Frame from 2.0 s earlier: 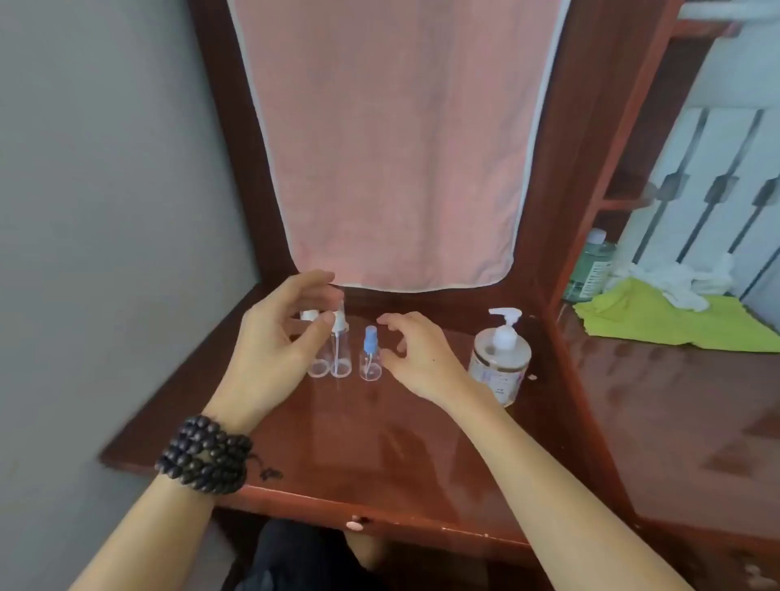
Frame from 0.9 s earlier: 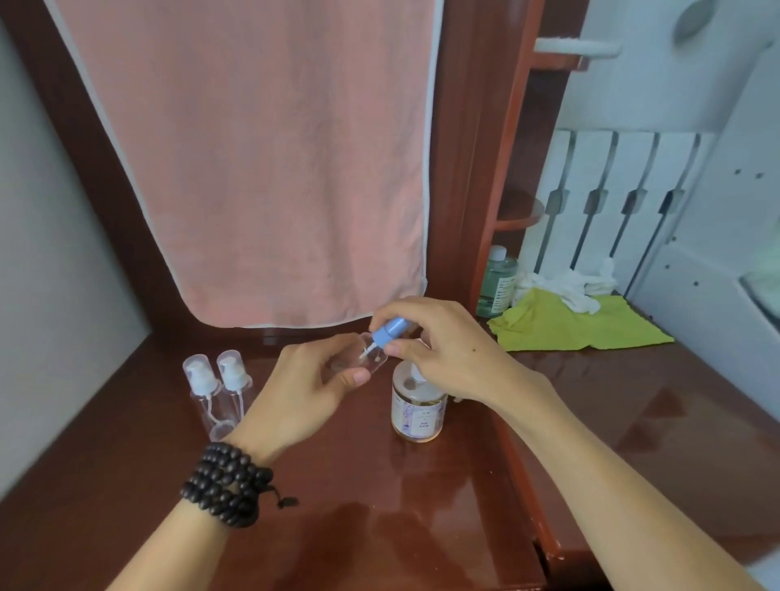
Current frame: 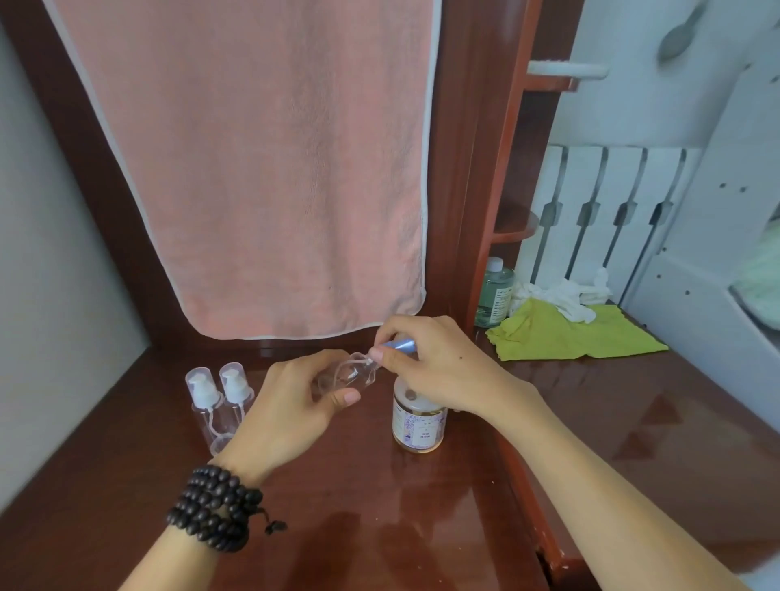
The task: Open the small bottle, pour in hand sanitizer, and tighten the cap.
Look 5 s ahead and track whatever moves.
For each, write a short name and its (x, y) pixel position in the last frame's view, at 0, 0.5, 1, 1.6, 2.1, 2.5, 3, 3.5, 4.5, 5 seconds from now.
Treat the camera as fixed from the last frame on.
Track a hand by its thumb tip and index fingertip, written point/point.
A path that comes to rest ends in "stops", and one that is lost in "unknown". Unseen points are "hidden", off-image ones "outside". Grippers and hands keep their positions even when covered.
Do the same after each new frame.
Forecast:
small clear plastic bottle: (345, 374) (264, 356) (284, 375) (384, 372) (393, 381) stops
blue spray cap with tube: (399, 349) (368, 443) (355, 479) (367, 470) stops
left hand: (355, 389)/(355, 356) (278, 365)/(261, 348) (297, 386)/(280, 366) (390, 381)/(395, 342) (394, 386)/(410, 360) (394, 386)/(410, 357) (396, 384)/(412, 352) (395, 384)/(413, 349) (394, 378)/(409, 344) (392, 384)/(409, 350)
right hand: (372, 345)/(378, 351) (351, 442)/(372, 441) (338, 437)/(361, 427) (415, 307)/(415, 328) (420, 338)/(409, 342) (419, 338)/(409, 332) (419, 339)/(411, 340) (419, 335)/(414, 338) (418, 327)/(408, 335) (420, 339)/(403, 326)

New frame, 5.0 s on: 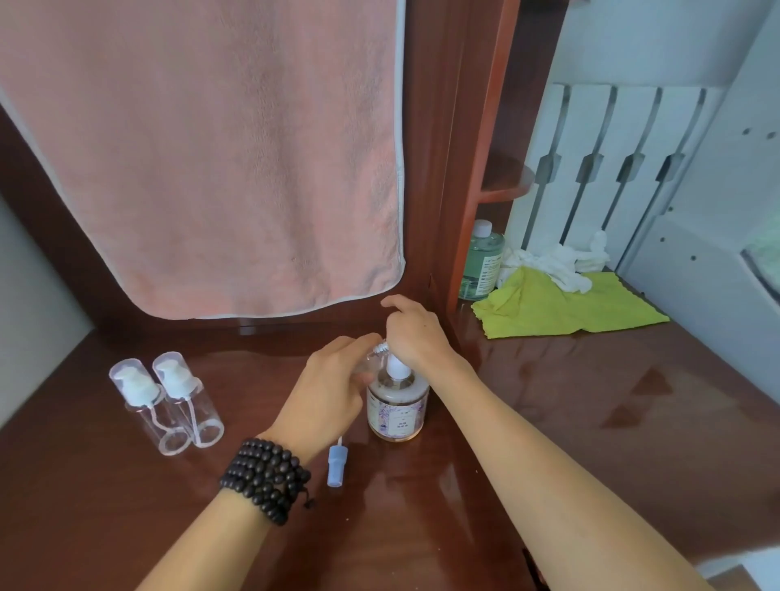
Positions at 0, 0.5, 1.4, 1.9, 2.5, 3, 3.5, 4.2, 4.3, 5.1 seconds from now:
right hand: (397, 316)/(378, 301) (398, 324)/(381, 309) (427, 380)/(409, 342) (411, 375)/(401, 347) (411, 380)/(400, 343) stops

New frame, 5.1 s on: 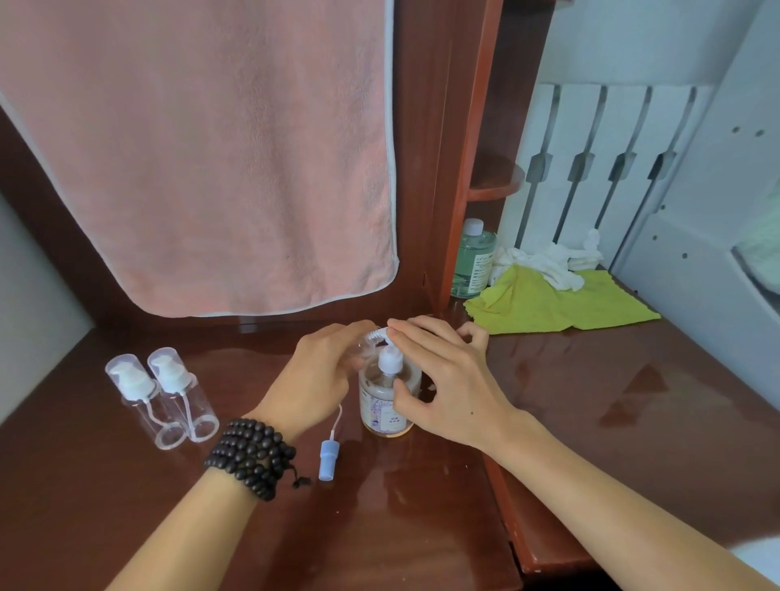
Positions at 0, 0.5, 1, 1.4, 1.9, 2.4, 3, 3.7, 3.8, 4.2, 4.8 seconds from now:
small clear plastic bottle: (364, 347) (362, 348) (363, 347) (363, 347) (363, 348) (363, 354) (361, 356) (327, 350) (312, 354) (236, 374) (257, 387)
blue spray cap with tube: (329, 459) (329, 459) (329, 459) (329, 459) (329, 459) (329, 459) (329, 459) (329, 459) (329, 459) (328, 464) (317, 271)
left hand: (350, 358)/(376, 322) (352, 357)/(379, 321) (350, 358)/(379, 323) (351, 358)/(377, 324) (352, 360)/(379, 326) (354, 364)/(380, 332) (355, 368)/(378, 336) (337, 362)/(345, 328) (323, 359)/(328, 322) (246, 377)/(237, 343) (270, 398)/(263, 365)
right hand: (398, 379)/(388, 336) (397, 379)/(388, 333) (397, 379)/(389, 335) (397, 381)/(390, 335) (398, 380)/(389, 335) (397, 378)/(389, 340) (397, 384)/(389, 345) (404, 376)/(391, 331) (405, 373)/(381, 330) (353, 461)/(323, 463) (304, 283)/(308, 266)

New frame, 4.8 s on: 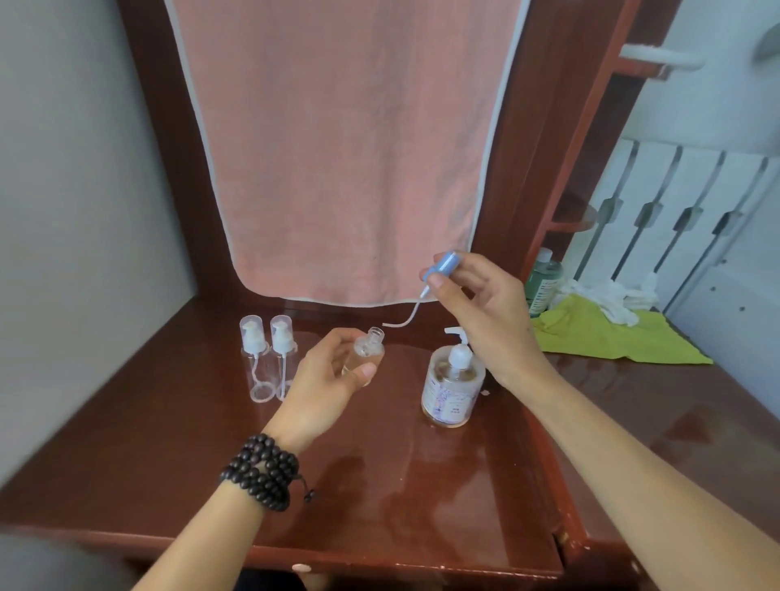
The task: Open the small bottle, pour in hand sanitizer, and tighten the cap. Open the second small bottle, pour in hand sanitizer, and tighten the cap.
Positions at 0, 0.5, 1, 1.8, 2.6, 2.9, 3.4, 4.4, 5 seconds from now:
small clear plastic bottle: (363, 356) (388, 359) (402, 363) (407, 372) (405, 372) (402, 369) (389, 364) (341, 390) (341, 392)
blue spray cap with tube: (442, 268) (430, 298) (436, 340) (439, 355) (440, 355) (432, 353) (420, 343) (342, 360) (342, 361)
white pump top with tube: (283, 338) (283, 338) (283, 338) (283, 338) (283, 338) (283, 338) (283, 338) (283, 338) (299, 325)
translucent plastic cap: (282, 327) (282, 327) (282, 327) (282, 327) (282, 327) (282, 327) (282, 327) (282, 327) (299, 314)
left hand: (371, 367)/(371, 339) (397, 371)/(399, 341) (418, 374)/(420, 340) (422, 384)/(428, 350) (420, 384)/(425, 351) (417, 382)/(421, 349) (401, 376)/(406, 346) (259, 370)/(262, 353) (252, 360)/(247, 337)
right hand: (432, 275)/(431, 264) (421, 312)/(422, 287) (415, 329)/(449, 350) (417, 327)/(458, 364) (419, 339)/(447, 358) (418, 335)/(441, 350) (414, 348)/(418, 348) (335, 372)/(343, 373) (298, 314)/(298, 310)

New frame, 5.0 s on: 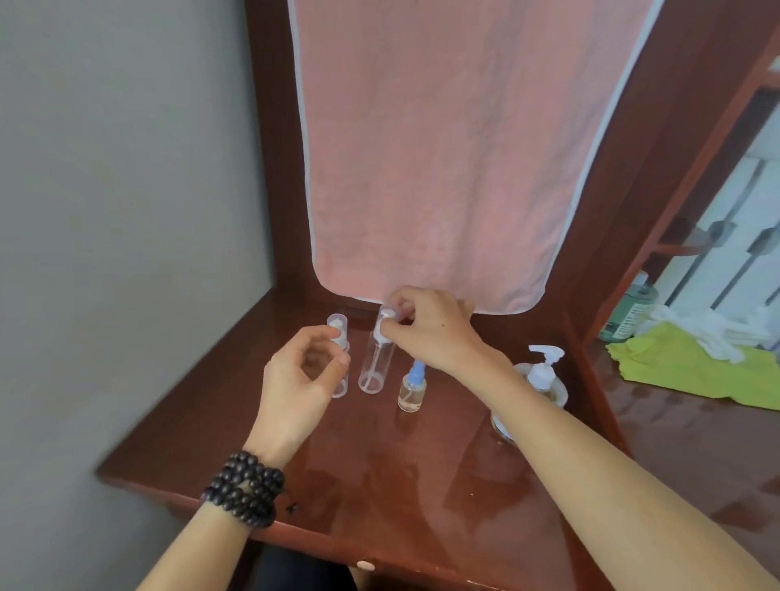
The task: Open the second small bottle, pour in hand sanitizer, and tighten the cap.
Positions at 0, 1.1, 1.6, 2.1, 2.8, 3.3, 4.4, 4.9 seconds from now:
tall clear plastic bottle: (377, 364) (438, 375) (463, 395) (487, 403) (491, 402) (426, 355) (493, 366) (501, 368)
white pump top with tube: (385, 328) (457, 329) (514, 383) (548, 388) (554, 385) (579, 438) (525, 483) (525, 483)
translucent plastic cap: (389, 317) (493, 456) (488, 480) stops
left hand: (346, 358)/(344, 335) (460, 386)/(455, 363) (482, 417)/(485, 381) (506, 426)/(511, 410) (506, 424)/(505, 406) (442, 379)/(440, 357) (495, 384)/(502, 348) (522, 372)/(513, 351)
right hand: (389, 317)/(388, 313) (496, 468)/(496, 440) (513, 378)/(516, 375) (553, 406)/(541, 380) (536, 381)/(533, 377) (568, 446)/(577, 432) (566, 387)/(559, 350) (558, 391)/(548, 365)

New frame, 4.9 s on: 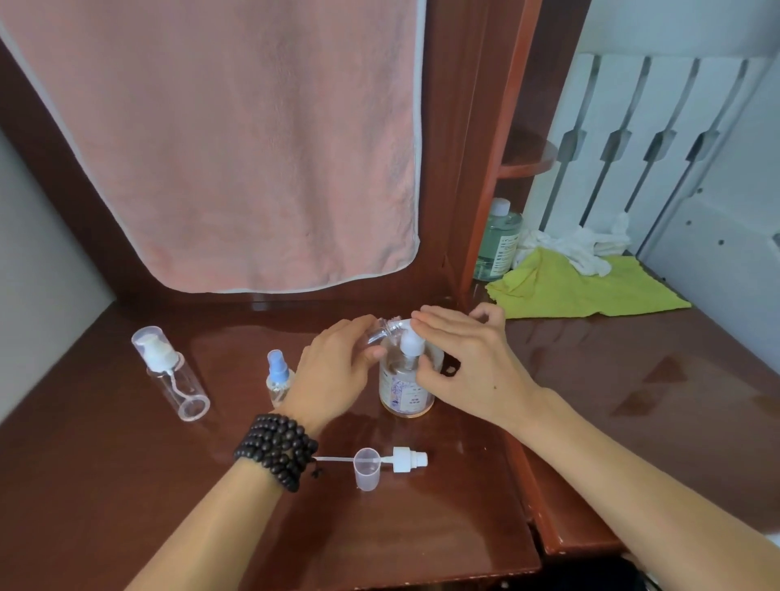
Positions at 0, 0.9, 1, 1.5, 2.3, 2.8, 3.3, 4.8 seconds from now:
tall clear plastic bottle: (369, 340) (374, 338) (373, 331) (374, 333) (377, 342) (375, 339) (376, 334) (376, 326)
right hand: (424, 353)/(412, 326) (429, 352)/(406, 319) (433, 349)/(411, 308) (431, 348)/(416, 315) (437, 355)/(411, 329) (439, 357)/(410, 326) (446, 359)/(412, 319) (443, 357)/(411, 312)

